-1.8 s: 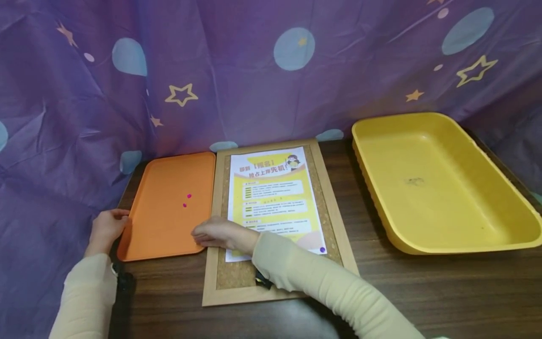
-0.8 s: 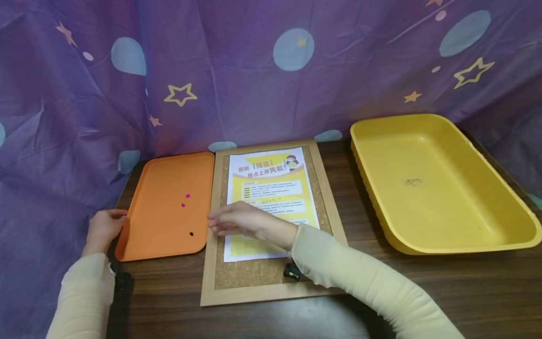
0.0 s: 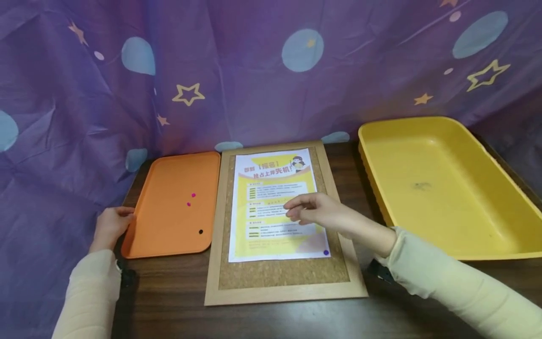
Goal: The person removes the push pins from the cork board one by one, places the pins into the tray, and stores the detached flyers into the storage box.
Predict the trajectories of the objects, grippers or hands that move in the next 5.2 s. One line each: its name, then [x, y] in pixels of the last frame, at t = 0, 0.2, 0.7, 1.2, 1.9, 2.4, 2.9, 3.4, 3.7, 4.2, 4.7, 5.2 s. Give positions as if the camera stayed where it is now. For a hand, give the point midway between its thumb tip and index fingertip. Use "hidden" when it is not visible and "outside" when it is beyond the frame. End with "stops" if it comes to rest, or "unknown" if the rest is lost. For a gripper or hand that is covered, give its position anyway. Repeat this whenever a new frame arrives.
left hand: [145, 212] [144, 213] [145, 212] [145, 212] [145, 212] [145, 212] [145, 210] [174, 187] [213, 187] [252, 208] unknown
right hand: [299, 211] [307, 211] [322, 232] [331, 245] [332, 249] stops

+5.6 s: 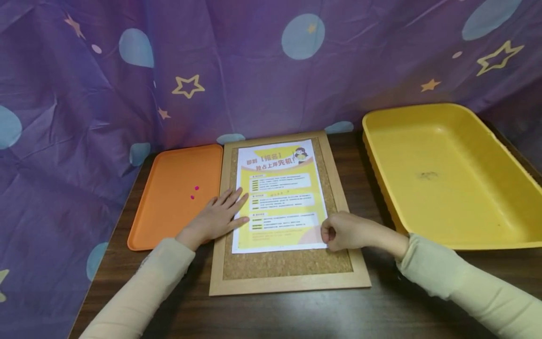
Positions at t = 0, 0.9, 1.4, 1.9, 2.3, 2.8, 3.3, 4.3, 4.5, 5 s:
purple push pin: hidden hidden hidden hidden hidden hidden hidden hidden [226, 192] [209, 206]
right hand: [337, 243] [326, 236] [324, 236] [321, 237] [316, 237] [313, 226] [299, 208] [243, 187] [235, 191] [219, 207]

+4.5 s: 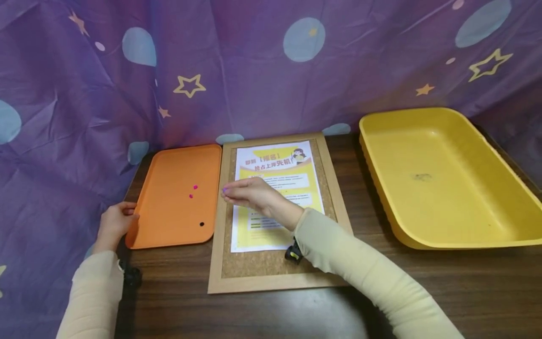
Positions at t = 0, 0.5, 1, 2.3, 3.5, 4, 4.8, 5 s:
purple push pin: [225, 191] [208, 205] [206, 214] hidden [203, 211] [203, 211] hidden hidden
left hand: [148, 211] [148, 210] [148, 210] [147, 211] [149, 200] [189, 182] [242, 197] [243, 197]
right hand: [234, 190] [218, 205] [215, 214] [217, 215] [314, 191] [326, 189] [330, 196] [329, 197]

